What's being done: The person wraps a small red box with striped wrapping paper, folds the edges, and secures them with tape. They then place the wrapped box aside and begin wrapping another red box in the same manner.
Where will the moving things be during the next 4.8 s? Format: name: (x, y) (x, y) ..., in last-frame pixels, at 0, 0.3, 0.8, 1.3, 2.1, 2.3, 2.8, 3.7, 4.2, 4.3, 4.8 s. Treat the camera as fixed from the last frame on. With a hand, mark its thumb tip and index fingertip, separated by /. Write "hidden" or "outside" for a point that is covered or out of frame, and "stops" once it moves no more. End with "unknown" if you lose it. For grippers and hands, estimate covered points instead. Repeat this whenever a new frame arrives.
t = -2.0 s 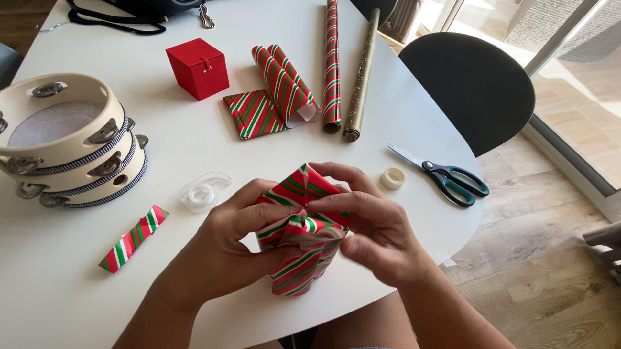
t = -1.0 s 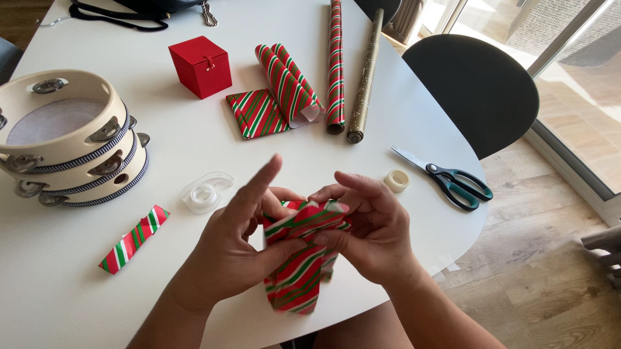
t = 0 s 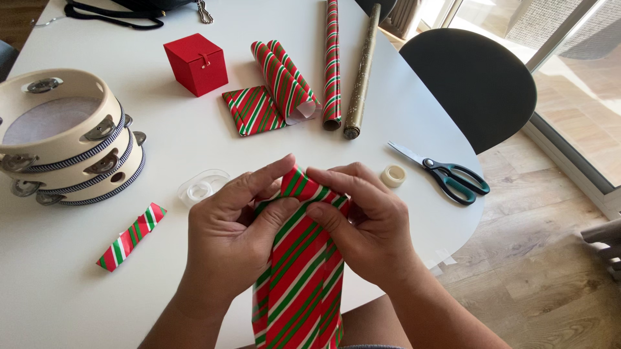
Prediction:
box in red and green striped wrapping paper: (301, 264) (307, 262) (303, 258) (303, 240) (296, 247) (293, 220) (296, 212) (290, 228) (293, 226) (292, 232) (299, 216)
left hand: (294, 204)/(291, 163) (305, 201)/(308, 158) (298, 190)/(252, 122) (310, 218)/(309, 171) (307, 208)/(307, 188) (306, 197)/(305, 182) (281, 198)/(264, 201) (287, 199)/(262, 170) (295, 205)/(289, 197) (292, 198)/(286, 199) (285, 177)/(288, 165)
right hand: (312, 211)/(311, 177) (319, 206)/(337, 150) (318, 191)/(333, 149) (326, 188)/(355, 141) (313, 199)/(318, 187) (309, 207)/(307, 185) (323, 193)/(340, 192) (308, 209)/(315, 184) (311, 212)/(313, 197) (315, 205)/(313, 196) (326, 177)/(341, 162)

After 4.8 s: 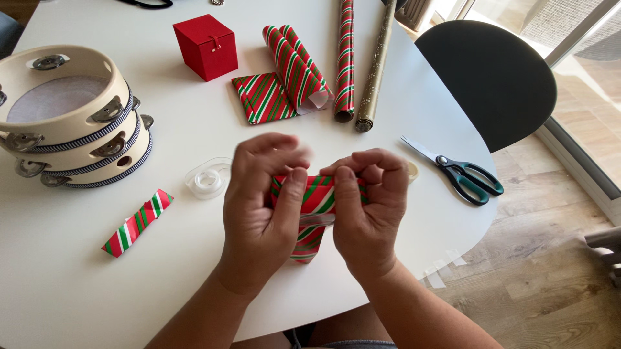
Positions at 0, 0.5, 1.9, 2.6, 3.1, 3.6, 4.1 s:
box in red and green striped wrapping paper: (312, 211) (309, 219) (292, 191) (299, 207) (304, 223) (308, 213) (307, 211)
left hand: (300, 170)/(304, 158) (336, 238)/(322, 199) (293, 236)/(272, 188) (291, 240)/(273, 189) (294, 245)/(275, 188) (292, 248)/(277, 195) (296, 250)/(285, 212)
right hand: (341, 172)/(358, 157) (346, 175)/(362, 148) (305, 239)/(315, 187) (318, 244)/(319, 192) (280, 194)/(282, 196) (288, 158)/(282, 155) (348, 214)/(334, 193)

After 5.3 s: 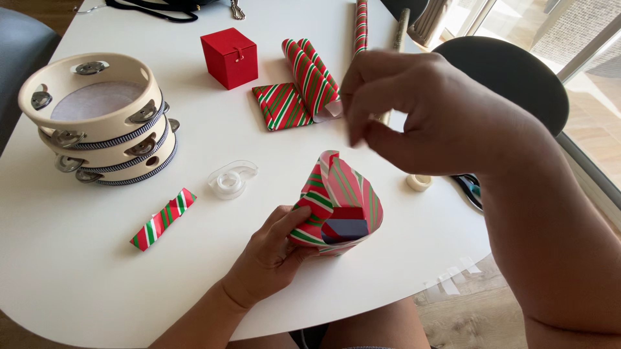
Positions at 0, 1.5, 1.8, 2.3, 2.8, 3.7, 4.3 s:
box in red and green striped wrapping paper: (337, 208) (329, 216) (331, 216) (325, 220) (326, 226) (305, 223) (321, 217)
left hand: (315, 250)/(309, 206) (335, 239)/(324, 216) (320, 213)/(304, 184) (321, 204)/(308, 164) (314, 216)/(316, 211) (294, 225)/(303, 194) (321, 218)/(308, 173)
right hand: (342, 141)/(335, 133) (352, 224)/(345, 220) (350, 213)/(354, 198) (342, 210)/(332, 204) (344, 216)/(336, 210) (340, 215)/(347, 189) (331, 231)/(346, 211)

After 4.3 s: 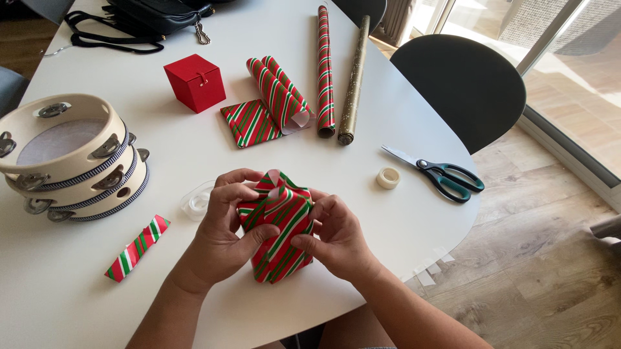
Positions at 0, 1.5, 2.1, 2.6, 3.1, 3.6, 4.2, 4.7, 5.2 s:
box in red and green striped wrapping paper: (281, 228) (292, 221) (293, 215) (295, 213) (298, 209) (299, 233) (298, 247) (298, 223) (292, 215)
left hand: (280, 229)/(259, 188) (287, 197)/(249, 207) (291, 223)/(279, 211) (317, 244)/(334, 205) (307, 231)/(303, 235) (290, 229)/(295, 226) (304, 211)/(318, 205) (300, 249)/(250, 173) (283, 218)/(247, 181)
right hand: (296, 241)/(310, 219) (308, 241)/(315, 236) (308, 236)/(308, 226) (309, 238)/(307, 223) (310, 234)/(305, 222) (307, 235)/(302, 222) (305, 228)/(321, 199) (317, 220)/(330, 200) (314, 212)/(330, 196)

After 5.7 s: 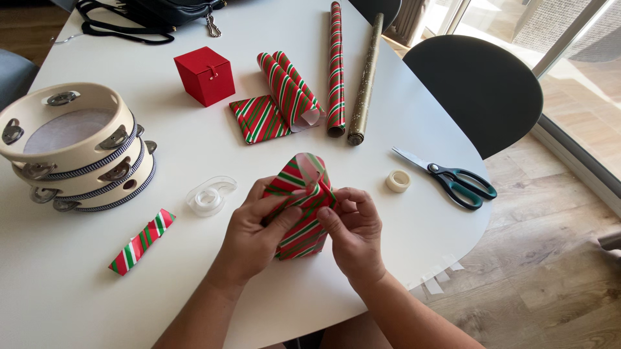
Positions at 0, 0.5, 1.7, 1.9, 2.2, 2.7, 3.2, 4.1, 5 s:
box in red and green striped wrapping paper: (302, 209) (305, 211) (299, 211) (296, 216) (298, 218) (297, 228) (300, 229) (298, 231) (295, 235)
left hand: (303, 210)/(309, 194) (319, 199)/(311, 189) (304, 202)/(293, 175) (293, 204)/(273, 165) (286, 211)/(283, 213) (295, 229)/(297, 199) (286, 229)/(294, 225) (299, 219)/(283, 214) (283, 217)/(294, 213)
right hand: (325, 214)/(334, 196) (324, 216)/(332, 198) (321, 211)/(312, 207) (320, 210)/(316, 212) (321, 210)/(317, 213) (323, 218)/(326, 184) (316, 229)/(317, 224) (307, 237)/(318, 202) (310, 230)/(310, 209)

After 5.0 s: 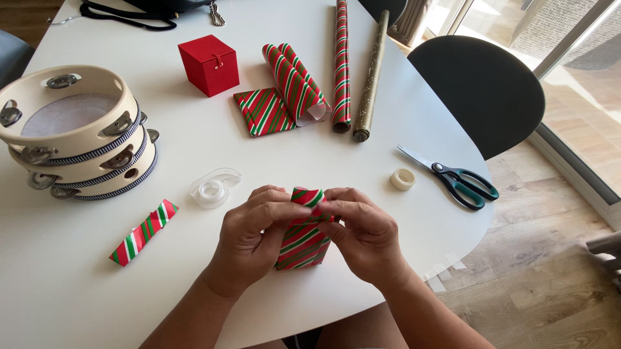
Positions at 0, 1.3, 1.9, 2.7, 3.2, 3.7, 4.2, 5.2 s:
strip of clear tape: (458, 265) (458, 265) (458, 265) (458, 265) (458, 265) (455, 226) (304, 208) (302, 213)
left hand: (294, 214)/(306, 210) (303, 239)/(308, 228) (310, 234)/(302, 230) (289, 212)/(291, 202) (301, 248)/(302, 214) (298, 244)/(307, 217) (303, 245)/(316, 217) (297, 244)/(315, 222)
right hand: (320, 228)/(321, 207) (314, 244)/(318, 226) (316, 238)/(322, 232) (321, 217)/(330, 213) (498, 192)/(477, 199) (460, 229)/(451, 236) (304, 203)/(314, 213) (324, 211)/(345, 195)

